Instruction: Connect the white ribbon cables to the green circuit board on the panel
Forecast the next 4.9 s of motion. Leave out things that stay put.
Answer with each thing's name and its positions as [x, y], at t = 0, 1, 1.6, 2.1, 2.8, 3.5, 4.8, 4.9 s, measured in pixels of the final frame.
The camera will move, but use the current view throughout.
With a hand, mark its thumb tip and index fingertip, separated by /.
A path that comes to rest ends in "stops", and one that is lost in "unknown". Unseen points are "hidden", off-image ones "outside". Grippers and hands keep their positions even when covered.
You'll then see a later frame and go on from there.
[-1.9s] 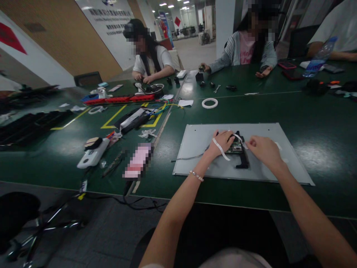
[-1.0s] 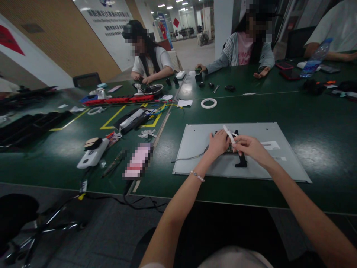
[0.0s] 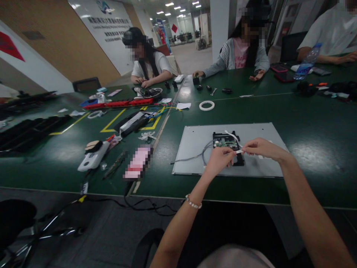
white tape roll: [207, 106] [207, 106] [207, 106] [211, 115] [231, 129] [232, 134] [238, 127] [239, 126]
left hand: [235, 153]/[236, 159] [226, 159]/[224, 162] [232, 163]/[233, 166] [233, 162]/[232, 165] [224, 121]/[227, 131] [225, 132]/[220, 140] [223, 129]/[224, 130] [222, 129]/[225, 131]
right hand: [243, 151]/[243, 156] [256, 148]/[258, 147] [204, 111]/[205, 108] [213, 117]/[214, 119] [241, 127]/[237, 129] [238, 133]/[235, 135] [236, 137]/[234, 134] [235, 137]/[234, 134]

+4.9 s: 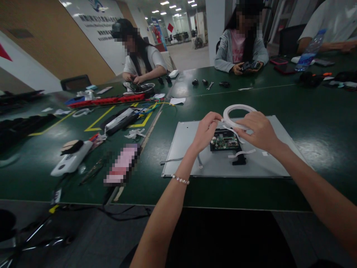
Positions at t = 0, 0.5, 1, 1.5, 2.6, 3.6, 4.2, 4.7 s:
white tape roll: [240, 117] [240, 121] [242, 120] [244, 119] [243, 111] [239, 127] [241, 121] [241, 116]
left hand: [219, 121]/[223, 123] [223, 122]/[223, 126] [203, 112]/[204, 116] [209, 120]/[209, 123] [228, 128]/[225, 123] [228, 130]/[228, 132] [230, 130]/[231, 134] [236, 124]/[235, 130]
right hand: [235, 131]/[234, 128] [238, 124]/[239, 124] [244, 122]/[242, 123] [244, 123]/[244, 122] [239, 127]/[236, 123] [234, 129]/[234, 129] [235, 130]/[237, 130] [238, 125]/[241, 127]

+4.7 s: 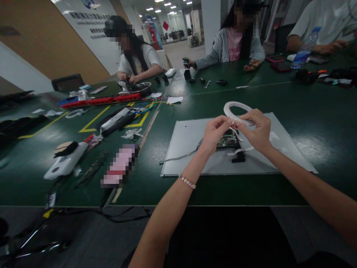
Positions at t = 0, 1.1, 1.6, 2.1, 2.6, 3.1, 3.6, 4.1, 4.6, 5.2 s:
white tape roll: [239, 113] hidden [226, 109] stops
white tape strip: hidden [204, 126] [209, 123] [213, 125] [195, 129] [197, 133] [201, 138] [203, 142] [203, 144] [201, 144]
left hand: [234, 121]/[234, 127] [203, 118]/[200, 113] [207, 114]/[203, 110] [209, 115]/[211, 118] [195, 123]/[195, 125] [200, 131]/[200, 133] [200, 133]/[198, 138] [203, 137]/[200, 141] [203, 139]/[200, 136] [192, 135]/[191, 129]

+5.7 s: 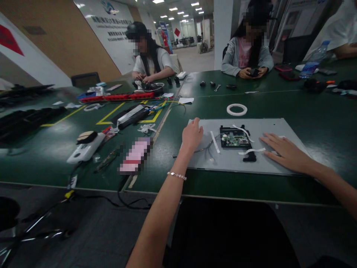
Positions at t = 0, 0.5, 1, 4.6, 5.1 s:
white tape roll: [237, 109] [237, 109] [239, 107] [220, 103] [220, 103]
grey metal display panel: [244, 145] [255, 148] [253, 143] [312, 125] [312, 125]
left hand: [200, 128]/[200, 122] [202, 125]/[205, 120] [239, 113]/[239, 111] [202, 130]/[201, 124] [202, 130]/[202, 124]
right hand: [266, 154]/[261, 139] [275, 156]/[270, 141] [274, 154]/[270, 139] unknown

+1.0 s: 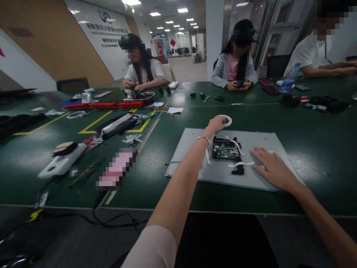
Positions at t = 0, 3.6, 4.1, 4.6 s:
white tape roll: [224, 121] [207, 117] stops
grey metal display panel: [234, 158] [283, 142] stops
green circuit board in black bracket: [226, 150] hidden hidden [268, 125]
white tape strip: [242, 164] hidden hidden [266, 140]
left hand: [225, 126]/[225, 124] [189, 143]/[189, 137] stops

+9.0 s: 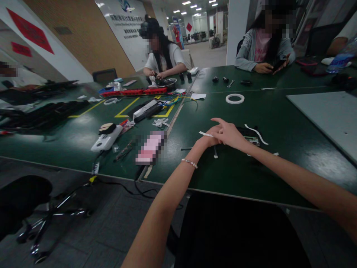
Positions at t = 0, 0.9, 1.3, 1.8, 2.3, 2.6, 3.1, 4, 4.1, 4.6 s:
grey metal display panel: [332, 118] [343, 119] [338, 118] [326, 128] [315, 129] [312, 131] [301, 134] [279, 141] [278, 141] [270, 141]
green circuit board in black bracket: [248, 137] [246, 139] [246, 139] [247, 140] [249, 141] [247, 142] [244, 128] [245, 129] [246, 130] [248, 131]
white tape strip: [272, 154] [272, 154] [272, 154] [272, 154] [272, 154] [267, 156] [266, 141] [266, 142] [268, 142] [269, 143]
white tape strip: [209, 135] [217, 139] [218, 140] [220, 140] [222, 142] [221, 141] [213, 134] [216, 134] [217, 134] [219, 136]
left hand: [224, 139]/[228, 137] [241, 147]/[241, 121] [239, 152]/[245, 126] [241, 152]/[247, 127] [245, 153]/[249, 127] [244, 153]/[249, 125] [239, 141]/[242, 109] [240, 141]/[243, 113] [241, 141]/[244, 113] [243, 142]/[245, 115]
right hand: [212, 135]/[209, 120] [315, 118]/[325, 120] [304, 119]/[315, 118] [283, 125]/[288, 118] [278, 130]/[280, 120] [275, 133]/[275, 122] [269, 143]/[265, 129] [268, 170]/[256, 156] [269, 172]/[255, 157] [265, 175]/[251, 165]

